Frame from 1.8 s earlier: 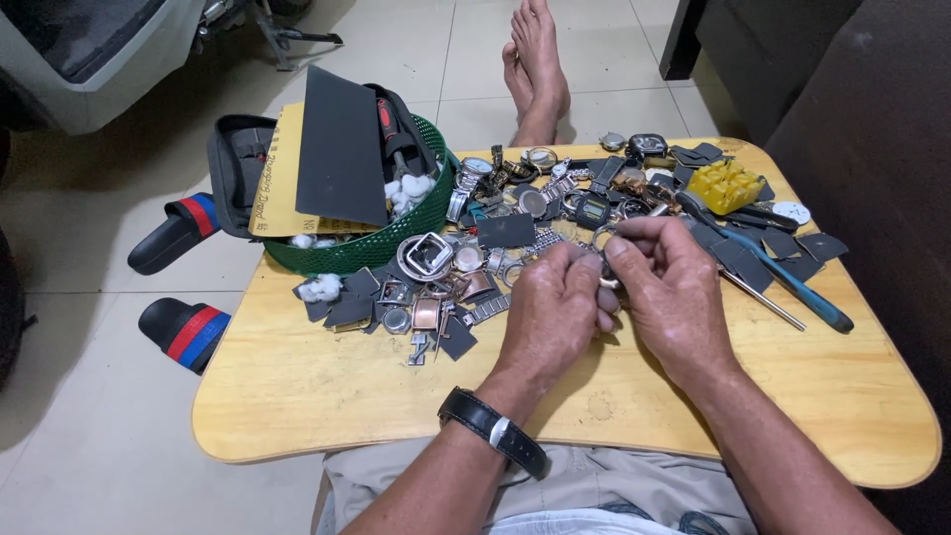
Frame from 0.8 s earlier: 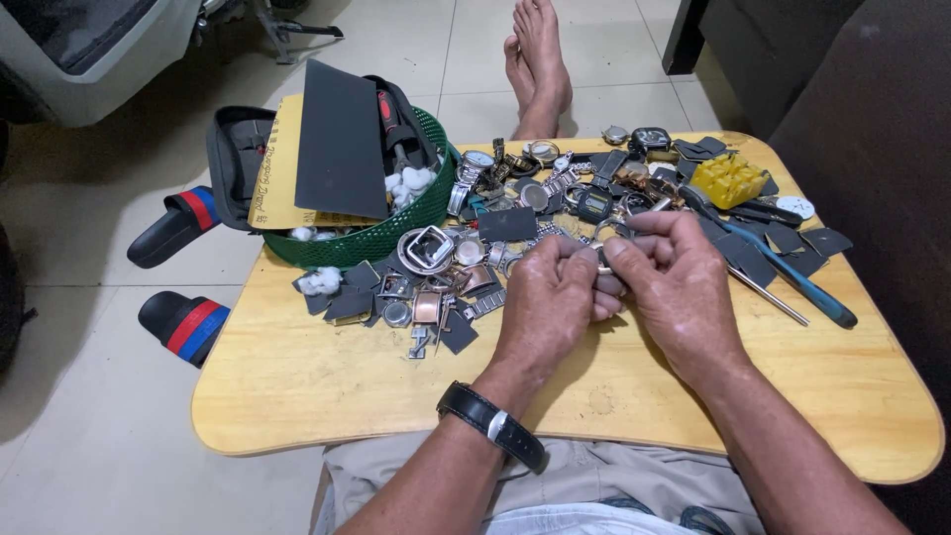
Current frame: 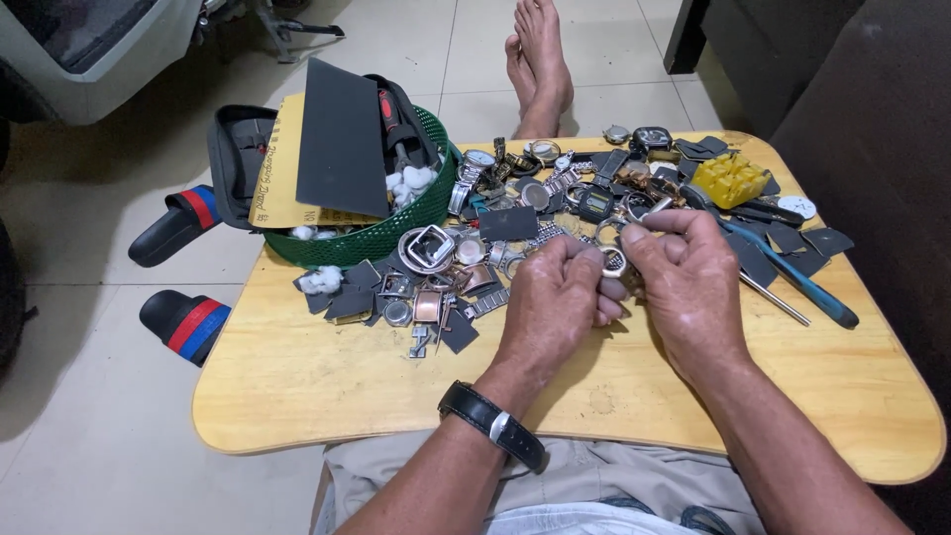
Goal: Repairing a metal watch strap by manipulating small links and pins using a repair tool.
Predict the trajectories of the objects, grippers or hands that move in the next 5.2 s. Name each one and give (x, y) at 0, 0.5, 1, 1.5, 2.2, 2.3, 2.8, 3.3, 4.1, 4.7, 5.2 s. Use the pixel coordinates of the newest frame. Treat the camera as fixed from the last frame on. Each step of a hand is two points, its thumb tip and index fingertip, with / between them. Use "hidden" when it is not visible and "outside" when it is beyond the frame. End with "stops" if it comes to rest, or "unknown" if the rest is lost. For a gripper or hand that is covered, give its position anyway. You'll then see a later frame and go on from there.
silver metal-strap watch: (612, 262) (608, 261) (615, 264) (606, 265) (625, 280) (625, 282) (616, 277) (612, 261) (609, 261) (610, 265) (621, 265)
small dark sandpaper piece: hidden hidden hidden hidden (615, 253) (613, 252) hidden hidden (622, 274) (623, 277) hidden
left hand: (589, 256)/(602, 265) (591, 254)/(598, 251) (594, 258)/(605, 257) (590, 258)/(605, 259) (608, 266)/(621, 278) (604, 266)/(621, 283) (595, 261)/(613, 283) (587, 262)/(590, 243) (603, 264)/(599, 252) (598, 263)/(602, 256) (605, 269)/(612, 264)
right hand: (639, 231)/(656, 219) (624, 237)/(643, 220) (636, 232)/(648, 219) (622, 240)/(638, 226) (620, 236)/(632, 228) (614, 237)/(631, 228) (608, 246)/(629, 225) (628, 243)/(642, 221) (622, 237)/(644, 222) (620, 239)/(651, 217) (637, 227)/(664, 218)

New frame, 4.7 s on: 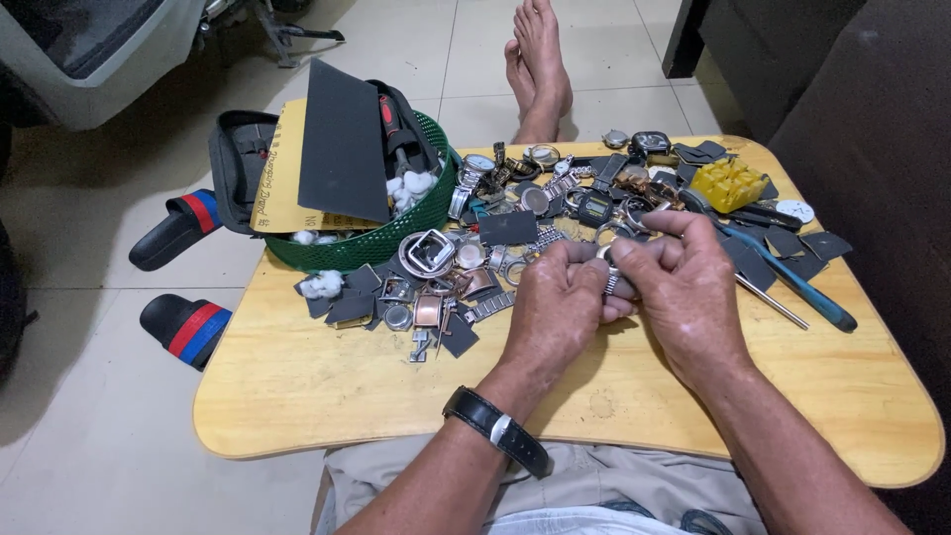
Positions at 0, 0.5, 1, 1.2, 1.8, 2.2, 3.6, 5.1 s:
silver metal-strap watch: (609, 267) (621, 268) (626, 295) (634, 286) (623, 277) stops
left hand: (597, 266)/(602, 259) (604, 272)/(612, 267) (619, 283)/(624, 280) (615, 281)/(628, 287) (617, 279)/(626, 283) (618, 272)/(628, 282) (604, 269)/(622, 287) (605, 274)/(624, 290)
right hand: (619, 241)/(650, 220) (637, 229)/(663, 221) (625, 237)/(652, 219) (639, 226)/(661, 213) (631, 233)/(654, 215) (630, 228)/(651, 216) (617, 244)/(632, 224) (635, 236)/(647, 220)

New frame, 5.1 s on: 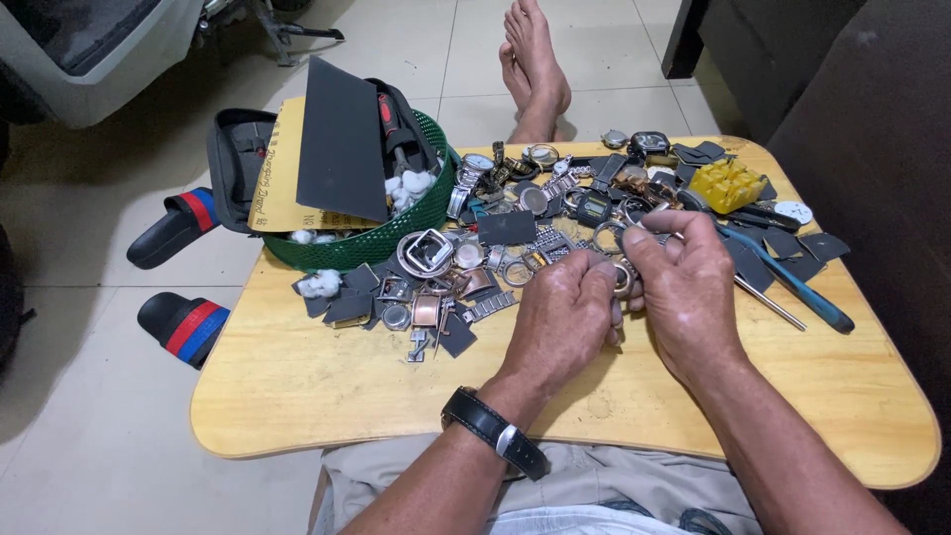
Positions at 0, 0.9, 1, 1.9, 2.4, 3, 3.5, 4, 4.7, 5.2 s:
left hand: (605, 272)/(624, 288) (597, 268)/(617, 287) (589, 266)/(614, 282) (603, 273)/(620, 289) (617, 278)/(627, 281) (608, 281)/(622, 274) (603, 276)/(621, 273) (610, 291)/(624, 273) (601, 296)/(620, 265) (603, 289)/(624, 256)
right hand: (635, 234)/(647, 218) (634, 234)/(652, 221) (621, 241)/(641, 221) (647, 229)/(661, 221) (636, 235)/(654, 217) (622, 240)/(640, 219) (603, 250)/(628, 223) (622, 241)/(641, 225) (626, 231)/(644, 218) (619, 244)/(643, 215)

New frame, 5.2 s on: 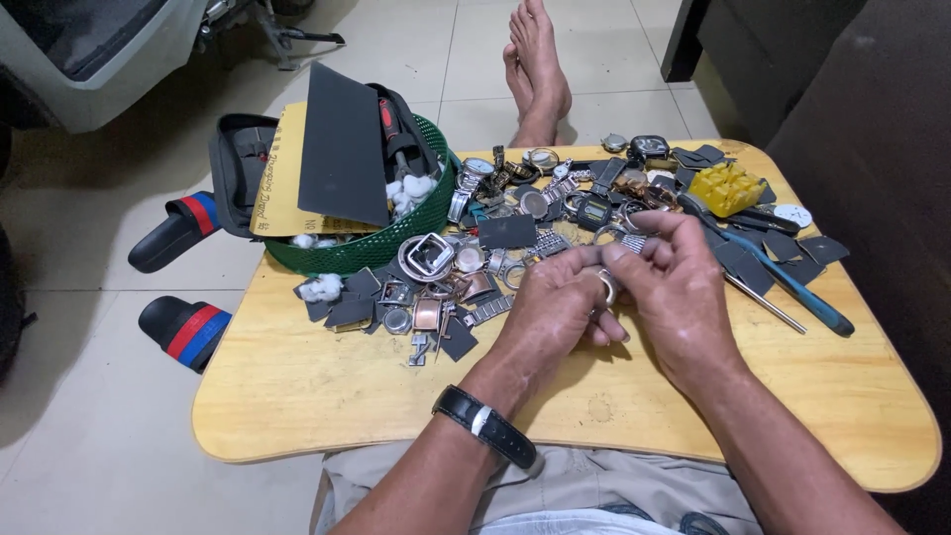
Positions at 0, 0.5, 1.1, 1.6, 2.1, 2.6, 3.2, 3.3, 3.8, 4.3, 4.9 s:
silver metal-strap watch: (606, 285) (616, 285) (589, 278) (599, 282) (587, 296) (596, 287) (600, 289) (592, 291) (605, 285) (611, 287) (591, 293)
right hand: (615, 249)/(639, 220) (640, 232)/(658, 218) (593, 255)/(627, 223) (622, 238)/(638, 224) (598, 254)/(621, 230) (620, 243)/(634, 227) (620, 237)/(638, 227) (604, 245)/(630, 228) (637, 230)/(648, 222) (647, 224)/(660, 218) (607, 250)/(632, 227)

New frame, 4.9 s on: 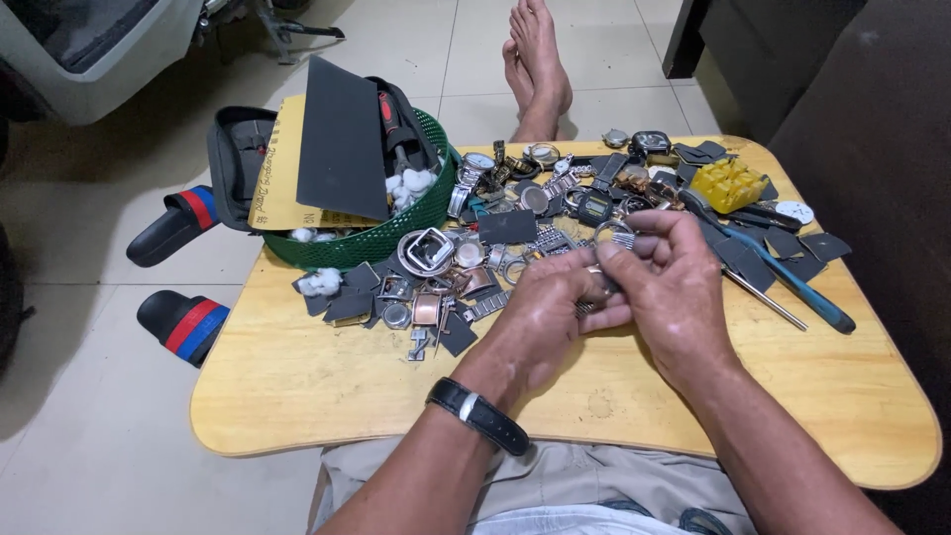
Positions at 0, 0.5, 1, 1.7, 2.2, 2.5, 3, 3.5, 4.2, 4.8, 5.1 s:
silver metal-strap watch: (594, 285) (593, 293) (601, 279) (613, 283) (618, 274) (620, 276) (613, 284) (613, 273) (615, 271) (626, 280) (624, 276)
small dark sandpaper piece: (608, 279) (608, 281) (610, 273) (618, 275) (618, 277) (618, 278) (619, 279) (626, 267) hidden hidden hidden
left hand: (602, 293)/(630, 256) (601, 290)/(614, 256) (588, 250)/(602, 276) (595, 263)/(614, 281) (593, 259)/(610, 279) (597, 261)/(609, 284) (588, 267)/(607, 280) (596, 268)/(615, 277) (599, 274)/(615, 280) (607, 277)/(626, 284) (603, 276)/(623, 279)
right hand: (611, 241)/(637, 219) (604, 244)/(629, 222) (614, 240)/(633, 228) (615, 244)/(638, 226) (621, 231)/(622, 222) (631, 237)/(641, 221) (606, 245)/(633, 224) (622, 235)/(643, 219) (633, 228)/(655, 218) stops

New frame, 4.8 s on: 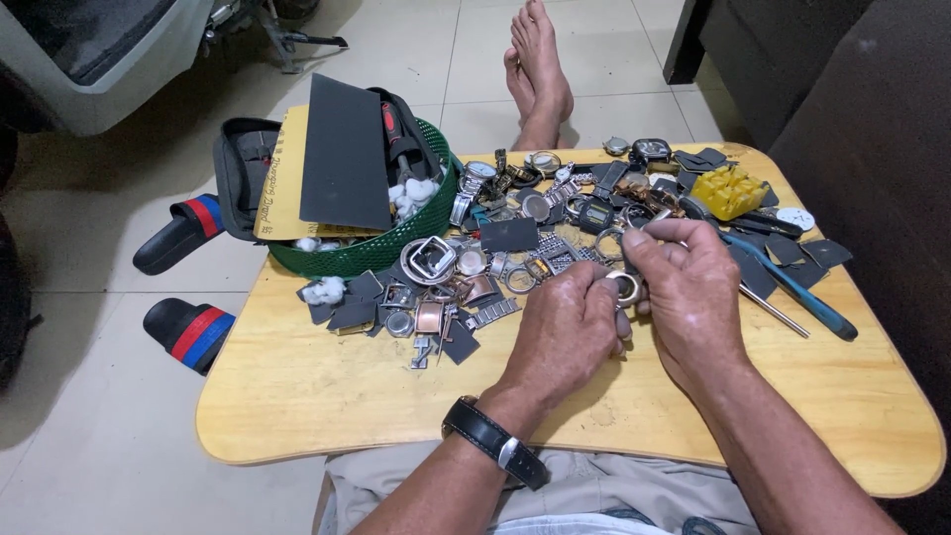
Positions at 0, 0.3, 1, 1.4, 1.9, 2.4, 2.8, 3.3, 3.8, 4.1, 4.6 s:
silver metal-strap watch: (624, 287) (622, 283) (617, 280) (613, 293) (614, 286) (611, 281) (604, 290) stops
small dark sandpaper piece: hidden hidden (627, 270) (619, 281) (627, 271) (639, 261) (623, 278) (626, 270) (640, 256) (626, 270) (623, 274)
left hand: (605, 284)/(624, 291) (601, 283)/(621, 286) (598, 279)/(620, 289) (598, 276)/(615, 289) (603, 271)/(621, 296) (609, 293)/(625, 284) (598, 299)/(623, 278) stops
right hand: (633, 235)/(652, 228) (634, 239)/(653, 228) (627, 240)/(647, 226) (614, 249)/(641, 226) (628, 237)/(646, 223) (641, 230)/(653, 222) (618, 246)/(640, 222) (623, 241)/(644, 222) (651, 229)/(662, 221) (629, 241)/(655, 220) (629, 243)/(655, 222)

